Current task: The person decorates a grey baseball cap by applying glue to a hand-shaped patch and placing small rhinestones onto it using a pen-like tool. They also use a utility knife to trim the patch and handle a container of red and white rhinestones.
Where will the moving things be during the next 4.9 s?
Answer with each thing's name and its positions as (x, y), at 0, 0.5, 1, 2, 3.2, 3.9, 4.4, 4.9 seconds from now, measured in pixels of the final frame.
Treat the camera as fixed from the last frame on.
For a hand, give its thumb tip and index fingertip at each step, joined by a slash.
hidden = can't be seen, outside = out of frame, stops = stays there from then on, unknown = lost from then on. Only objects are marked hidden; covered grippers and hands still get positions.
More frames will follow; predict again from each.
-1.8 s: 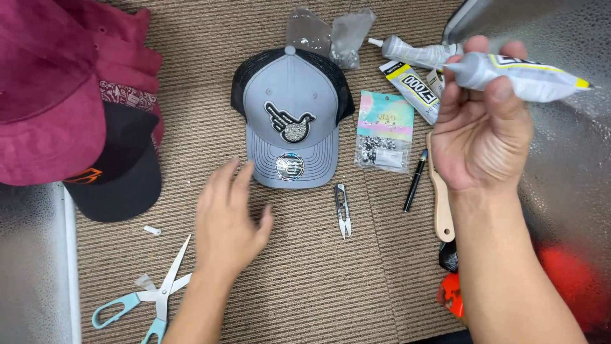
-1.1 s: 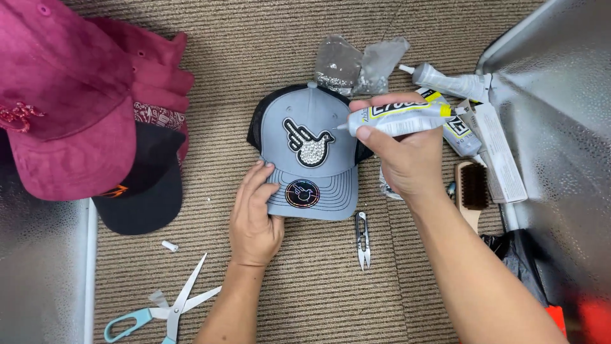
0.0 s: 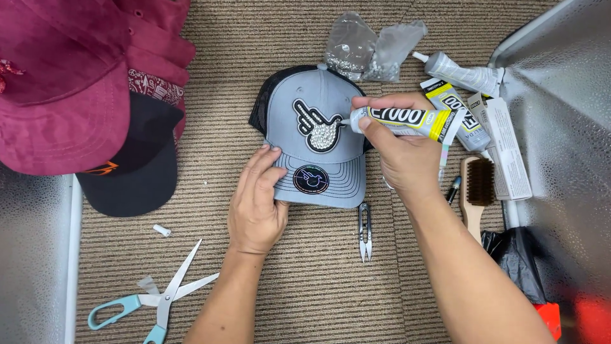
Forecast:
E7000 glue tube: (404, 122) (405, 120) (402, 119) (405, 120) (402, 121) (404, 120) (457, 101) (480, 184)
left hand: (294, 184)/(283, 174) (293, 181)/(284, 172) (295, 182)/(282, 171) (297, 184)/(284, 172) (298, 182)/(284, 170) (299, 180)/(284, 168) (281, 178)/(284, 165) (276, 180)/(280, 160)
right hand: (362, 116)/(376, 103) (361, 115)/(376, 101) (358, 114)/(372, 101) (362, 111)/(377, 101) (359, 109)/(374, 102) (361, 106)/(376, 100) (414, 93)/(441, 72) (450, 179)/(462, 171)

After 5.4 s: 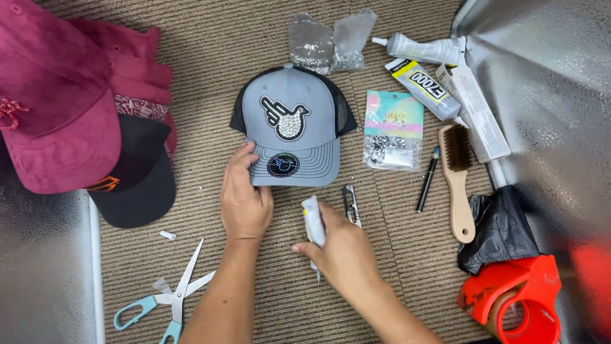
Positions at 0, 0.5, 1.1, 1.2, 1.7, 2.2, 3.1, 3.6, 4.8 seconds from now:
black rhinestone picker pen: (428, 180) (428, 180) (428, 180) (430, 175) (490, 139) (443, 129) (472, 146) (462, 138) (467, 132)
left hand: (253, 182)/(255, 157) (257, 169)/(258, 159) (247, 174)/(258, 154) (245, 174)/(257, 154) (244, 168)/(244, 151) (255, 163)/(242, 143) (250, 157)/(244, 142) (252, 172)/(245, 143) (251, 161)/(245, 144)
right hand: (293, 250)/(315, 201) (298, 134)/(306, 143) (425, 175)/(431, 172) (417, 191)/(428, 180) (467, 164)/(488, 128) (428, 119)/(432, 101) (445, 134)/(452, 132) (440, 130)/(444, 126) (449, 128)/(450, 121)

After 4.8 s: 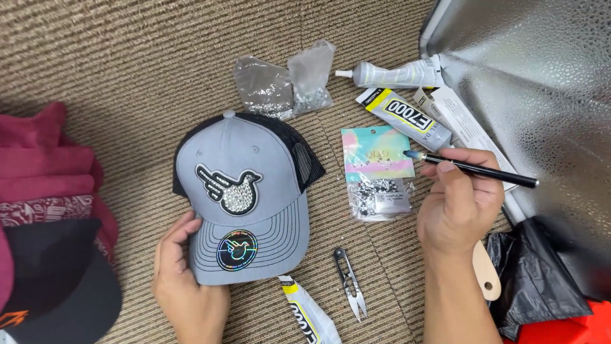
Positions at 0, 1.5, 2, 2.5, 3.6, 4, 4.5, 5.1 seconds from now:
grey baseball cap with black mesh: (244, 196) (221, 200) (222, 200) (220, 200) (226, 263) (243, 259) stops
black rhinestone picker pen: (472, 168) (406, 169) (373, 200) (369, 201) (433, 185) (439, 172) (435, 163) (426, 159)
left hand: (209, 242)/(198, 223) (184, 238)/(172, 234) (185, 240)/(172, 233) (185, 238)/(171, 232) (167, 336)/(173, 303) outside/(162, 314) (280, 164)/(236, 132) (275, 176)/(239, 143)
right hand: (447, 165)/(447, 156) (389, 173)/(382, 170) (352, 207)/(350, 210) (349, 207)/(348, 210) (403, 176)/(406, 173) (413, 164)/(415, 157) (409, 159)/(414, 153) (411, 153)/(412, 148)

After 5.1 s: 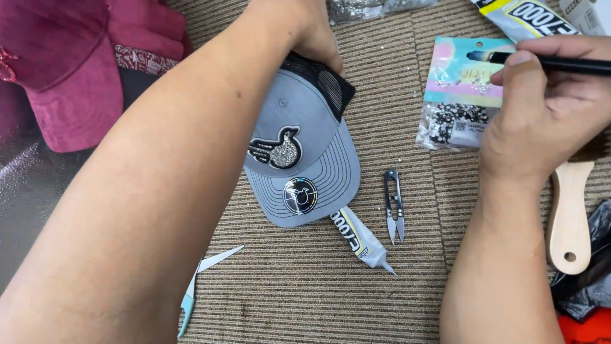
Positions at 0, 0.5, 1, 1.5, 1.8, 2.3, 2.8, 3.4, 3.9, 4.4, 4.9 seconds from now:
black rhinestone picker pen: (544, 62) (555, 55) (523, 72) (543, 50) (530, 48) (526, 48) (523, 56) (514, 68) (518, 66) (511, 49) (447, 74)
round container of red and white rhinestones: hidden (345, 29) (384, 55) (456, 18) (445, 33) (449, 35) (437, 45) (442, 43) (441, 40) (428, 49) (397, 58)
clear round plastic lid: hidden (346, 27) (384, 52) (457, 13) (446, 29) (450, 30) (438, 41) (444, 38) (449, 27) outside (381, 7)
left hand: (344, 79)/(315, 40) (349, 69)/(334, 52) (388, 96)/(400, 20) (439, 93)/outside (407, 102)/outside (416, 96)/(437, 19) (404, 96)/outside (430, 93)/(437, 18) (438, 98)/outside (386, 78)/outside (346, 59)/outside
right hand: (523, 55)/(527, 48) (524, 43)/(526, 39) (510, 38)/(499, 35) (488, 48)/(520, 28) (497, 47)/(506, 24) (507, 36)/(497, 13) (497, 38)/(482, 23) (504, 40)/(479, 14) (501, 37)/(477, 13) (482, 50)/(480, 21) (421, 84)/(424, 56)

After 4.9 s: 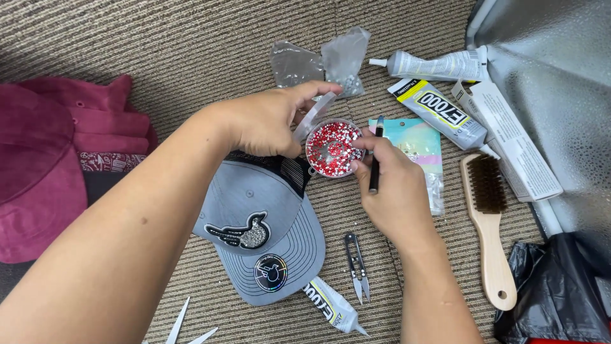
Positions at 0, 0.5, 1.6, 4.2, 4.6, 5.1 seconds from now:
grey baseball cap with black mesh: (258, 225) (258, 225) (258, 225) hidden (226, 193) hidden
black rhinestone picker pen: (376, 158) (369, 157) (442, 150) (370, 124) (391, 106) (399, 100)
clear round plastic lid: (315, 116) (307, 99) (301, 91) stops
left hand: (293, 154)/(342, 91) (291, 125)/(308, 84) (223, 288)/(222, 273) unknown
right hand: (357, 165)/(356, 144) (347, 165)/(354, 146) (428, 146)/(425, 129) (350, 132)/(349, 132) (378, 113)/(377, 111) (406, 93)/(393, 98)

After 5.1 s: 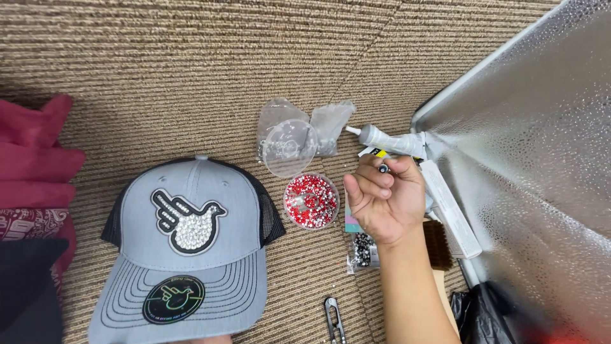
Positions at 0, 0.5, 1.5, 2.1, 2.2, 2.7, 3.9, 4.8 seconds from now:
black rhinestone picker pen: (384, 169) (374, 166) (288, 177) (275, 188) (274, 189) stops
right hand: (389, 164)/(379, 166) (384, 163)/(373, 164) (264, 179)/(271, 179) (244, 190)/(252, 190) stops

